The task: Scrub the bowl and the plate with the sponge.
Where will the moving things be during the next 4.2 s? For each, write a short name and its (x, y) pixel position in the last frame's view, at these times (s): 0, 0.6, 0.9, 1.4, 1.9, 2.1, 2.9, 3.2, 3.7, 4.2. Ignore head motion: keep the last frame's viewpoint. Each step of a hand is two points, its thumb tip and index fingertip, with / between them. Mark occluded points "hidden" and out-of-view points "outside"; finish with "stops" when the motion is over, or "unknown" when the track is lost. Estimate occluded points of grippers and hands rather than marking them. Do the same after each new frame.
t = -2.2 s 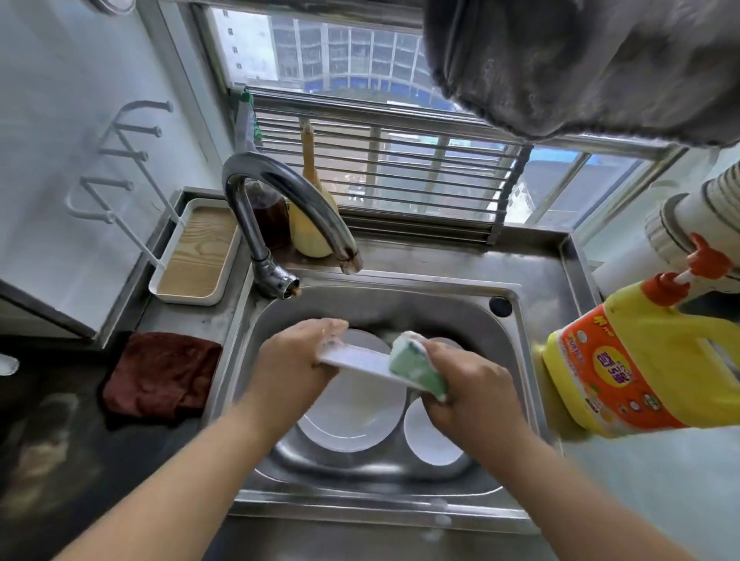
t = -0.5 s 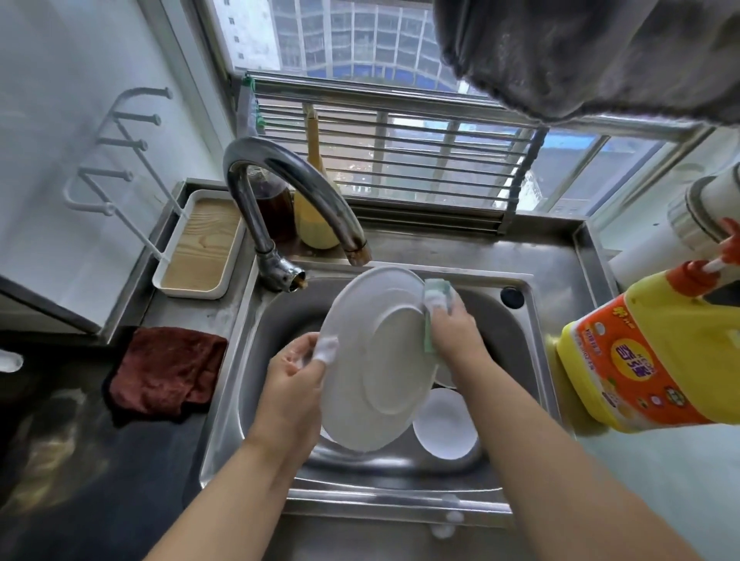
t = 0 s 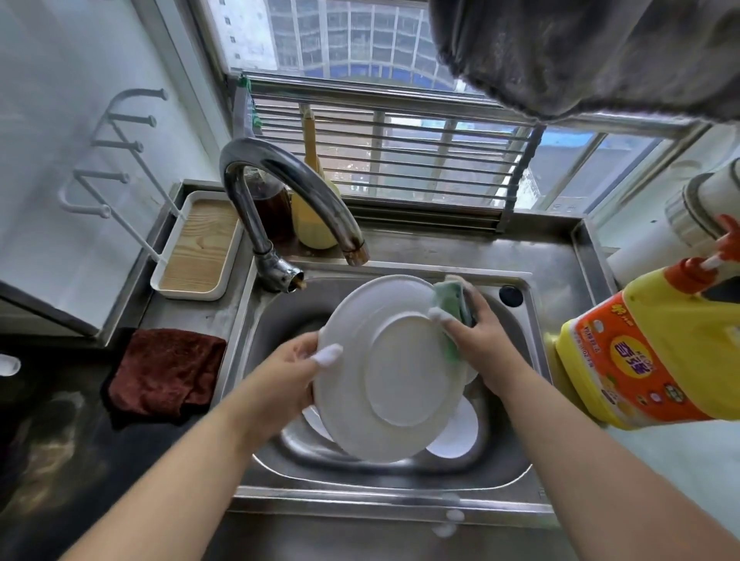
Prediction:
white round plate: (391, 368) (384, 361) (373, 360) (384, 348) (394, 360) (382, 363) (376, 347) (387, 355) (386, 358) (383, 367)
green sponge: (452, 312) (364, 300) (376, 293) (452, 359) (385, 292) (400, 288) (444, 362) (449, 302) (368, 292) (425, 291)
left hand: (346, 347)/(358, 339) (354, 325)/(377, 320) (356, 323)/(377, 316) (350, 359)/(353, 343) (365, 321)/(380, 328) (364, 325)/(378, 334) (341, 344)/(341, 348) (345, 313)/(362, 308) (361, 327)/(379, 326) (349, 328)/(356, 342)
right hand: (429, 312)/(441, 278) (348, 323)/(357, 269) (357, 307)/(371, 264) (448, 331)/(447, 322) (371, 307)/(381, 250) (382, 296)/(399, 252) (439, 331)/(427, 334) (439, 288)/(441, 258) (354, 307)/(370, 254) (417, 272)/(426, 262)

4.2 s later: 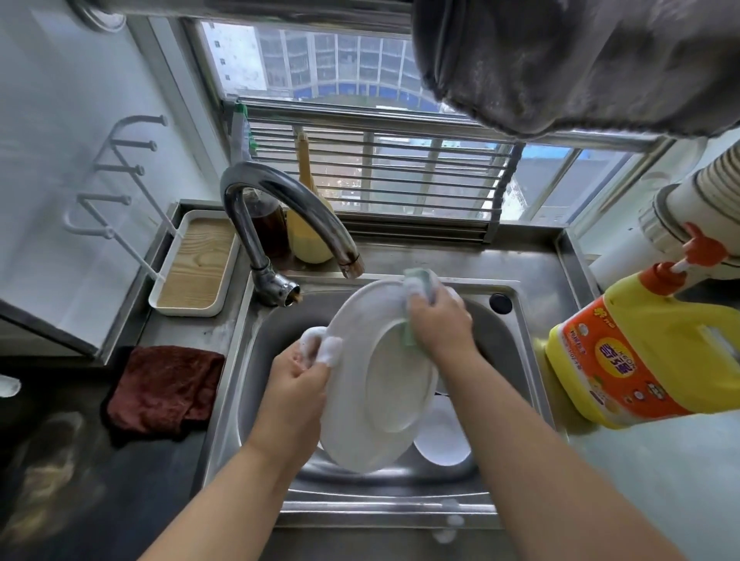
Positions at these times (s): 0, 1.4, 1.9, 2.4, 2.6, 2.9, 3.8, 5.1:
white round plate: (379, 375) (372, 375) (384, 352) (396, 370) (383, 376) (376, 380) (394, 376) (382, 376)
green sponge: (417, 301) (370, 305) (439, 377) (383, 298) (393, 298) (377, 303) (398, 299) (423, 344)
left hand: (346, 338)/(353, 351) (357, 335)/(372, 344) (348, 364)/(357, 360) (366, 329)/(389, 331) (365, 337)/(385, 340) (362, 343)/(379, 347) (370, 321)/(392, 330) (325, 347)/(342, 359)
right hand: (409, 283)/(418, 273) (351, 310)/(366, 266) (431, 343)/(430, 341) (367, 311)/(378, 255) (370, 304)/(385, 259) (358, 307)/(373, 263) (383, 307)/(407, 253) (410, 345)/(422, 328)

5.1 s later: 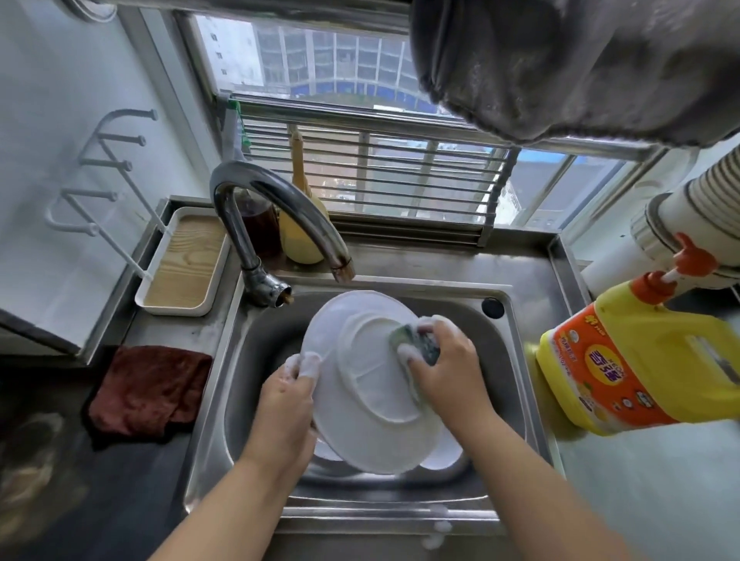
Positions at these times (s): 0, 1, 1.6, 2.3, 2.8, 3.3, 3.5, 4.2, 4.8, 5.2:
white round plate: (372, 382) (347, 387) (325, 385) (337, 369) (328, 370) (340, 390) (349, 392) (347, 398) (428, 384) (430, 381)
green sponge: (415, 349) (473, 415) (435, 389) (431, 383) (424, 386) (406, 401) stops
left hand: (316, 351)/(332, 363) (335, 463)/(345, 441) (311, 434)/(330, 415) (317, 368)/(318, 388) (310, 366)/(313, 383) (341, 409)/(330, 419) (279, 396)/(255, 379) (286, 407)/(290, 374) (309, 395)/(290, 391) (304, 403)/(278, 391)
right hand: (402, 350)/(414, 332) (457, 393)/(447, 402) (426, 385)/(453, 368) (421, 383)/(448, 361) (412, 369)/(442, 355) (392, 392)/(385, 386) (407, 398)/(388, 387) (402, 396)/(389, 384) (467, 385)/(461, 378) (476, 390)/(466, 378)

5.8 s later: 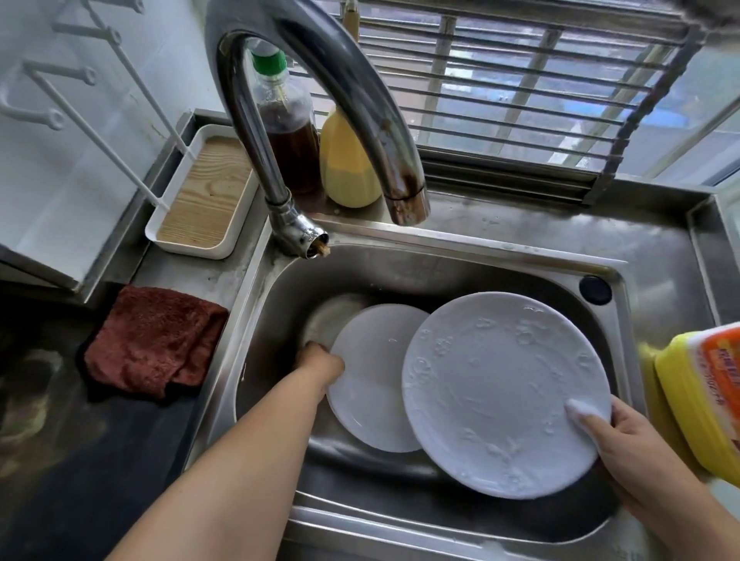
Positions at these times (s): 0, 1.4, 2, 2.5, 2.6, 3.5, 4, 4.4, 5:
white round plate: (505, 394) outside (374, 410) (388, 407) (397, 409) (465, 458) (410, 442) (421, 533) (421, 533)
white round plate: (386, 377) (304, 393) (246, 401) (298, 399) (308, 401) (361, 404) (320, 398) (345, 402) (380, 383)
green sponge: (513, 461) (513, 461) (513, 461) (513, 461) (513, 461) (513, 461) (513, 461) (513, 461) (522, 436)
left hand: (336, 368)/(327, 354) (224, 371)/(219, 363) (181, 378)/(179, 362) (223, 377)/(216, 364) (230, 380)/(222, 366) (278, 377)/(279, 373) (253, 380)/(250, 345) (270, 387)/(280, 359) (332, 402)/(317, 338)
right hand: (563, 400)/(553, 393) (553, 372)/(543, 366) (424, 401)/(425, 378) (431, 374)/(430, 374) (434, 369)/(434, 374) (488, 400)/(483, 390) (439, 411)/(439, 399) (471, 408)/(479, 385) (472, 384)/(486, 325)

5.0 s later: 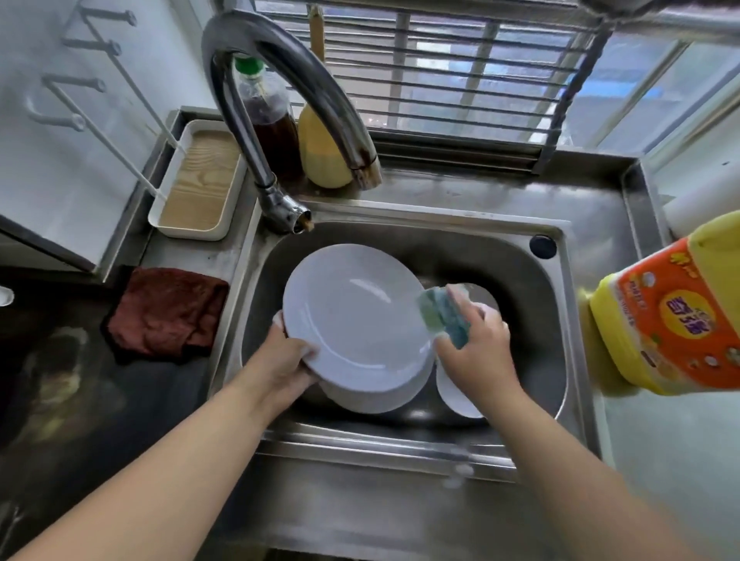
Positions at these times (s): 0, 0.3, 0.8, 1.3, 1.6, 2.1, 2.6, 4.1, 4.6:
white round plate: (358, 318) (374, 315) (386, 304) (398, 315) (401, 310) (402, 299) (407, 311) (414, 295) (408, 310)
green sponge: (443, 317) (404, 354) (425, 334) (420, 356) (418, 352) (451, 328) (449, 342) (425, 346) (464, 336)
left hand: (325, 352)/(309, 301) (341, 342)/(327, 291) (352, 337)/(359, 293) (373, 358)/(375, 313) (388, 351)/(394, 307) (385, 350)/(388, 302) (371, 348)/(387, 313) (420, 360)/(424, 313) (374, 346)/(386, 311)
right hand: (441, 330)/(451, 280) (424, 371)/(396, 334) (437, 374)/(422, 322) (441, 385)/(418, 341) (432, 386)/(416, 335) (462, 357)/(444, 313) (465, 361)/(444, 320) (441, 370)/(428, 327) (483, 358)/(474, 315)

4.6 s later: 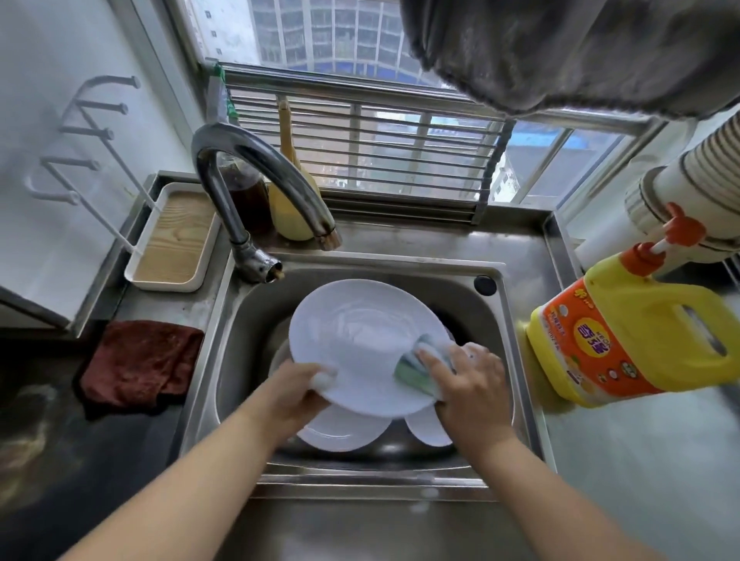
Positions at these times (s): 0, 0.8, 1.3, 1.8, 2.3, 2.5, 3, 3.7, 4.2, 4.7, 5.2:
white round plate: (370, 347) (374, 351) (366, 347) (377, 349) (366, 345) (373, 348) (359, 344) (364, 341) (364, 343) (382, 356) (388, 360)
green sponge: (421, 368) (375, 389) (417, 366) (396, 382) (411, 368) (397, 377) (401, 376) (376, 385) (416, 372) (385, 329) (324, 308)
left hand: (341, 382)/(351, 349) (371, 395)/(373, 364) (332, 376)/(340, 351) (347, 384)/(360, 360) (327, 364)/(339, 344) (348, 384)/(358, 355) (340, 382)/(348, 356) (349, 382)/(359, 355) (328, 368)/(341, 346) (351, 407)/(371, 364) (359, 410)/(380, 374)
right hand: (439, 386)/(427, 348) (395, 413)/(377, 373) (428, 387)/(418, 348) (412, 398)/(396, 362) (426, 388)/(414, 351) (417, 395)/(398, 357) (414, 407)/(402, 361) (395, 408)/(382, 362) (431, 401)/(419, 356) (383, 332)/(387, 297) (331, 336)/(321, 303)

